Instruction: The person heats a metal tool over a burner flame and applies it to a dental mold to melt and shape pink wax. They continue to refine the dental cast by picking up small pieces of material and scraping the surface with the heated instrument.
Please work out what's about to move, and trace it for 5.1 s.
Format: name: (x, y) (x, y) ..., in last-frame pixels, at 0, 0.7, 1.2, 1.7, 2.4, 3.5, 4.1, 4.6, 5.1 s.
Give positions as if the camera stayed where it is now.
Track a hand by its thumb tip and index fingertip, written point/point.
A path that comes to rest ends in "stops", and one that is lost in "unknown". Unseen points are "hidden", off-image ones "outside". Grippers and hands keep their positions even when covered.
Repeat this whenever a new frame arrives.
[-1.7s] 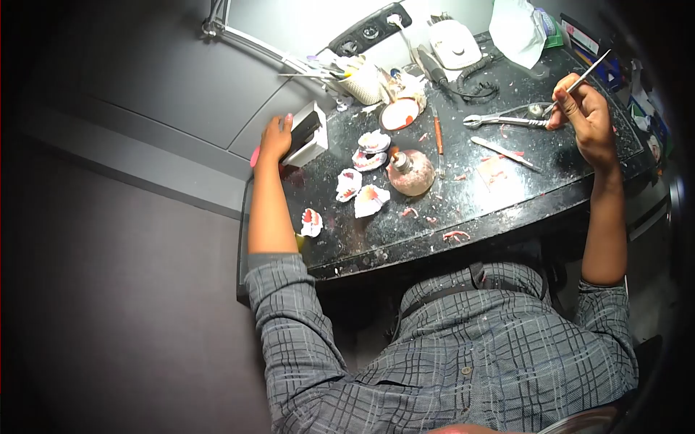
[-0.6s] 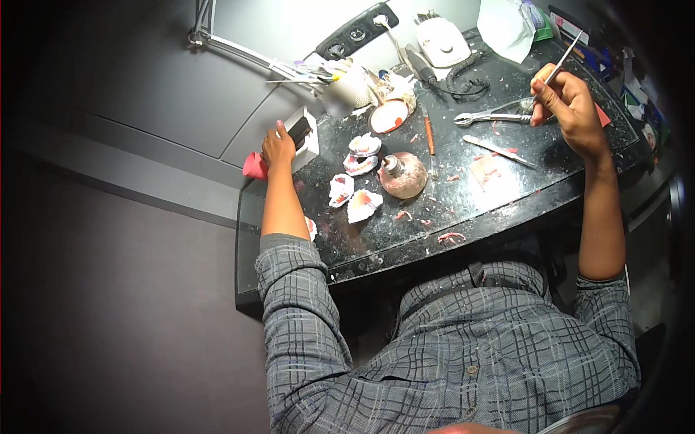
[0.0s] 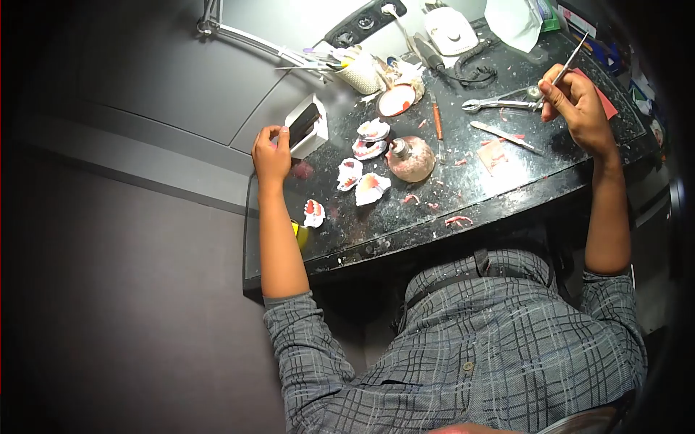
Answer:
white dental cast with pink wax: (371, 189) (371, 189) (371, 189) (371, 189) (387, 216) (397, 222) (399, 222) (381, 218) (373, 203)
thin metal wax carver: (564, 69) (555, 73) (558, 70) (558, 76) (465, 201) (444, 212) (447, 209) (451, 182) (463, 160)
left hand: (284, 125)/(278, 127) (302, 133)/(287, 123) (308, 136)/(287, 120) (381, 209)/(369, 171) (345, 200)/(392, 186) (359, 214)/(402, 200) (365, 221)/(406, 201) (337, 216)/(382, 194) (328, 208)/(368, 174)
right hand: (540, 80)/(543, 92) (533, 85)/(540, 97) (534, 86)/(540, 97) (530, 89)/(531, 94) (439, 212)/(429, 205) (417, 231)/(417, 221) (418, 227)/(416, 219) (426, 205)/(427, 206) (441, 182)/(442, 183)

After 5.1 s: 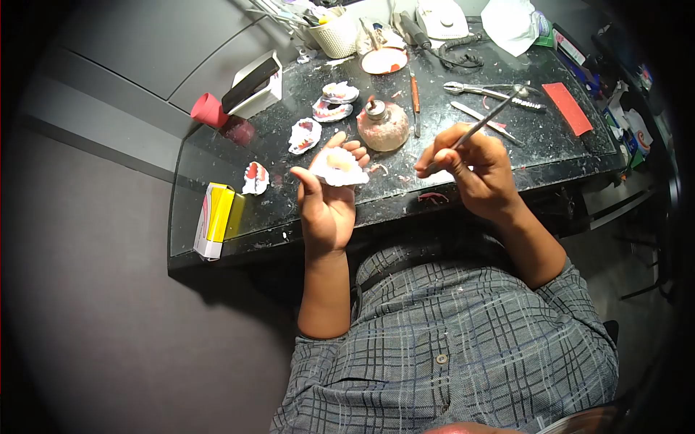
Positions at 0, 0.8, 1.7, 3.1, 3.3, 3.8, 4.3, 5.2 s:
white dental cast with pink wax: (340, 167) (338, 174) (368, 183) (372, 192) (371, 192) (372, 190) (383, 186) (378, 183)
thin metal wax carver: (475, 128) (479, 148) stops
flat-handled steel scalpel: (488, 124) (489, 122) (449, 203) (444, 228) (447, 228) (449, 223) (441, 198) (449, 166)
left hand: (286, 167)/(337, 135) (323, 191)/(339, 139) (376, 220)/(366, 152) (378, 223)/(373, 160) (376, 220)/(374, 160) (379, 214)/(372, 159) (400, 207)/(375, 158) (390, 204)/(373, 152)
right hand: (439, 149)/(435, 152) (512, 131)/(522, 131) (416, 183)/(412, 169) (409, 203)/(399, 184) (411, 205)/(401, 184) (415, 203)/(405, 183) (416, 179)/(408, 166) (411, 167)/(406, 159)

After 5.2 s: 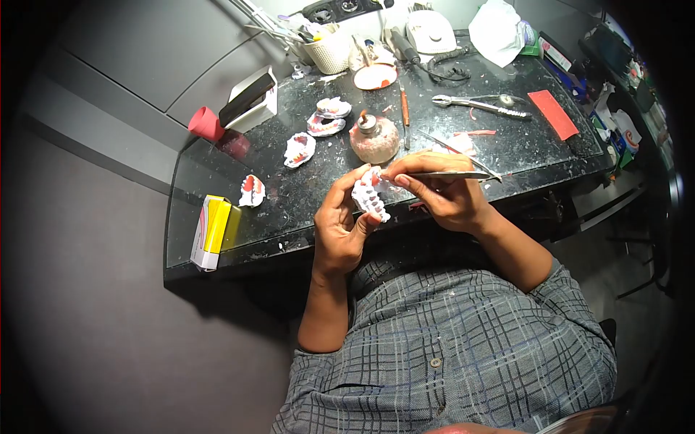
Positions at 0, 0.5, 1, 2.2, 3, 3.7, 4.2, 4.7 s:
flat-handled steel scalpel: (438, 176) (439, 169) (438, 172) (440, 174) (439, 172) (454, 189) (436, 222) (435, 220)
left hand: (381, 212)/(365, 164) (383, 212)/(364, 163) (377, 211)/(364, 165) (335, 196)/(364, 169) (325, 185)/(365, 171) (370, 216)/(363, 177) (379, 222)/(365, 178) (381, 222)/(364, 180)
right hand: (401, 177)/(396, 170) (401, 177)/(396, 169) (400, 179)/(395, 171) (403, 185)/(396, 182) (403, 184)/(395, 180) (413, 179)/(411, 163) (395, 202)/(386, 185) (395, 201)/(388, 185)

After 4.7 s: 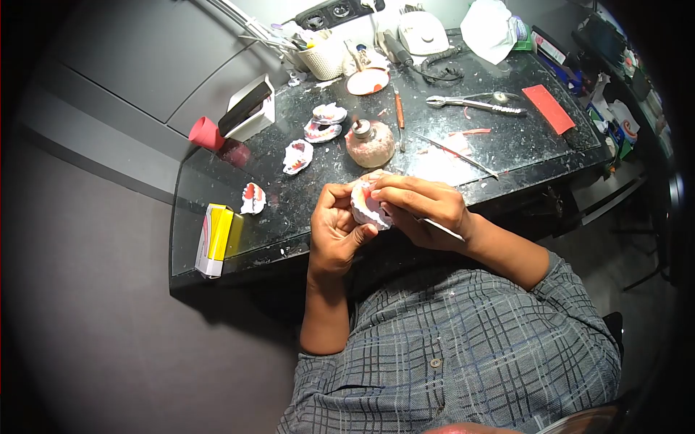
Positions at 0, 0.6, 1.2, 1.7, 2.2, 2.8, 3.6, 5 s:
flat-handled steel scalpel: (430, 221) (434, 219) (431, 180) (429, 177) (428, 173) (427, 172) (449, 156) (433, 238)
left hand: (377, 225)/(359, 185) (373, 223)/(360, 185) (311, 193)/(361, 186) (319, 195)/(357, 189) (322, 195)/(358, 191) (319, 195)/(357, 192) (340, 212)/(355, 177) (373, 233)/(355, 190)
right hand: (390, 203)/(382, 189) (394, 201)/(388, 189) (393, 190)/(385, 184) (394, 187)/(383, 184) (395, 185)/(384, 184) (395, 182)/(384, 184) (414, 171)/(409, 167) (389, 242)/(379, 199)

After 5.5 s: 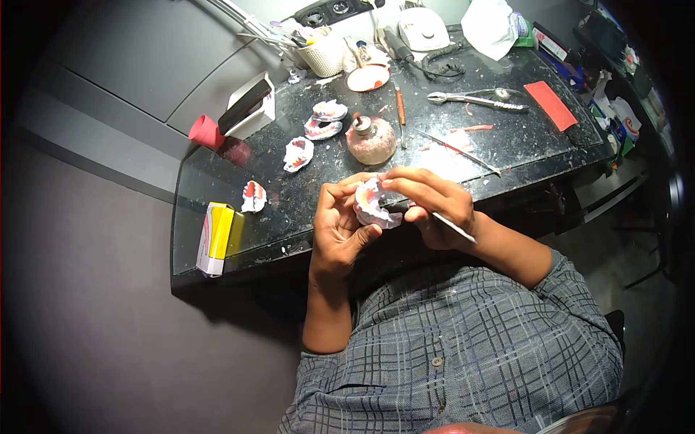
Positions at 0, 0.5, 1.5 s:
flat-handled steel scalpel: (442, 218) (447, 203) (435, 239)
left hand: (381, 227)/(358, 185) (363, 225)/(356, 183) (392, 220)/(353, 185)
right hand: (406, 220)/(391, 181) (410, 203)/(391, 175) (388, 222)/(383, 199)

